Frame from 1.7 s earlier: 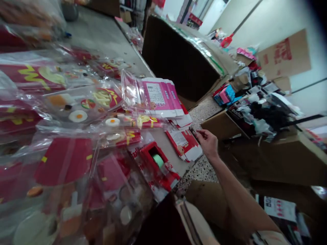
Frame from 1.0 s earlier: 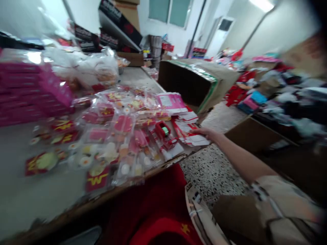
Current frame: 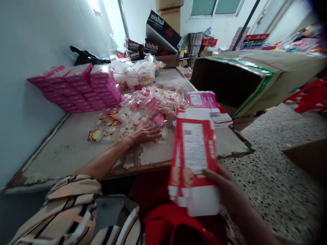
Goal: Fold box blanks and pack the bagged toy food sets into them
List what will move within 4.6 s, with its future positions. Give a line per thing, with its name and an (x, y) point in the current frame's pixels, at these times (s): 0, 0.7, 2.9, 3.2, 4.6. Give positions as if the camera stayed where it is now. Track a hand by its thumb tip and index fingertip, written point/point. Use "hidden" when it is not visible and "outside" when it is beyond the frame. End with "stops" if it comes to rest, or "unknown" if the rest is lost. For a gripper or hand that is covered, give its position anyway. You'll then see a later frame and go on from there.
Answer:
stack of red box blanks: (195, 158) (137, 171) (207, 101) (203, 104) (204, 101)
stack of yellow box blanks: hidden hidden (192, 112) (192, 112) (180, 112)
clear toy food set with red card: (160, 124) (162, 137) stops
stack of pink box blanks: (202, 101) (202, 101) (202, 101) (202, 101) (194, 102)
left hand: (154, 140)/(160, 136) (143, 161)/(143, 156) (184, 112)/(192, 104) (186, 110)/(196, 103) (186, 107)/(202, 100)
right hand: (203, 171)/(200, 163) (139, 184)/(146, 164) (209, 97)/(212, 95) (207, 103)/(212, 102) (188, 109)/(188, 110)

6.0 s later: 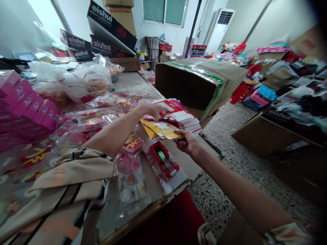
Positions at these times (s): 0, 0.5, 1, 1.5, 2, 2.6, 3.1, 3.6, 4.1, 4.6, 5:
stack of red box blanks: (175, 111) (168, 115) stops
stack of yellow box blanks: (161, 130) (162, 132) (136, 157) outside outside outside outside (93, 209) outside (85, 235) (85, 235)
yellow toy box: hidden hidden hidden hidden outside outside outside (100, 193) (122, 216) (102, 193) (90, 206)
clear toy food set with red card: (132, 178) (132, 178) (132, 178) (132, 178) (118, 159) (98, 171) (113, 157) stops
left hand: (155, 119)/(169, 111) (147, 121)/(146, 129) unknown
right hand: (174, 132)/(174, 134) (174, 133)/(171, 133) (161, 148)/(144, 177) (135, 225)/(132, 210) (94, 209)/(82, 192) outside/(30, 242) outside/(127, 236) (101, 214)/(109, 198) outside/(118, 238) (112, 221)/(123, 222) (104, 206)/(122, 190)

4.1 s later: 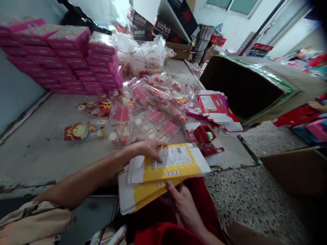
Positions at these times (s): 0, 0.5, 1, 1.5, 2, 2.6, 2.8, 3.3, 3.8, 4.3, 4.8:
stack of yellow box blanks: (158, 174) (148, 160) stops
yellow toy box: (169, 162) (155, 143) (161, 142) (164, 143) (163, 146) (157, 147) (169, 147) (190, 214) (208, 202) (216, 197) (196, 174)
left hand: (161, 164)/(168, 151) (152, 139)/(153, 131) (158, 146)/(163, 142) (167, 148)/(172, 143) (169, 154)/(168, 139) (170, 139)/(164, 131) (174, 135)/(165, 130) (166, 186)/(164, 167) (196, 167)/(192, 153) (204, 162)/(201, 164) (189, 147)/(183, 145)
right hand: (167, 180)/(166, 173) (171, 158)/(174, 164) (167, 147)/(179, 143) (171, 148)/(172, 148) (168, 155)/(162, 151) (168, 141)/(165, 135) (182, 136)/(201, 116) (195, 179)/(184, 161) (214, 168)/(205, 161) (217, 167)/(216, 168) (236, 146)/(229, 142)

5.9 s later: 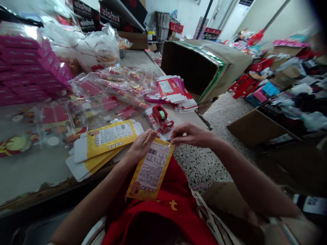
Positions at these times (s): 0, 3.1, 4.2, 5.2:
yellow toy box: (151, 169) (4, 161) (116, 189) (115, 176)
left hand: (159, 131)/(158, 140) (64, 160)/outside (108, 164)/(109, 170) (118, 154)/(118, 155)

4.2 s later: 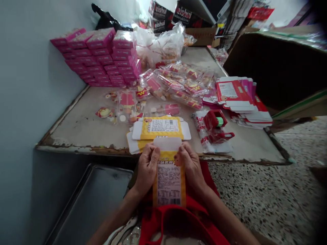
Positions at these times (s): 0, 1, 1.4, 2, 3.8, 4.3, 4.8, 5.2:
yellow toy box: (169, 177) (172, 173) (174, 178) (179, 174) (102, 133) (93, 106) (89, 93) (89, 93)
left hand: (159, 150)/(158, 156) (171, 146)/(169, 146) (169, 159)/(168, 152) (181, 145)/(176, 148) (74, 134)/(80, 119) unknown
right hand: (180, 148)/(179, 156) (179, 147)/(178, 145) (184, 163)/(180, 152) (222, 127)/(224, 132) unknown

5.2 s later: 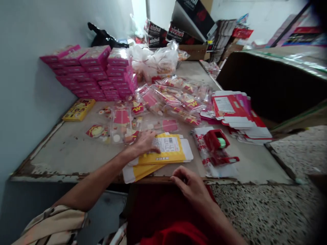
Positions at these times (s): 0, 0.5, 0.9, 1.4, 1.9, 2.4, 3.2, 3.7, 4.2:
yellow toy box: (162, 148) (168, 144) (170, 149) (161, 147) (179, 184) (184, 217) (191, 209) (187, 215) (191, 207)
left hand: (158, 153)/(157, 139) (169, 147)/(161, 140) (166, 154)/(166, 150) (170, 133)/(158, 135) (166, 160)/(155, 144) (173, 173)/(167, 158) (183, 171)/(180, 170) (184, 186)/(176, 182) (196, 178)/(185, 173)
right hand: (174, 176)/(175, 178) (178, 146)/(187, 139) (172, 169)/(164, 152) (172, 144)/(176, 136) (182, 166)/(186, 140) (194, 173)/(195, 165) (198, 175)/(199, 175) (215, 199)/(209, 176) (233, 153)/(234, 157)

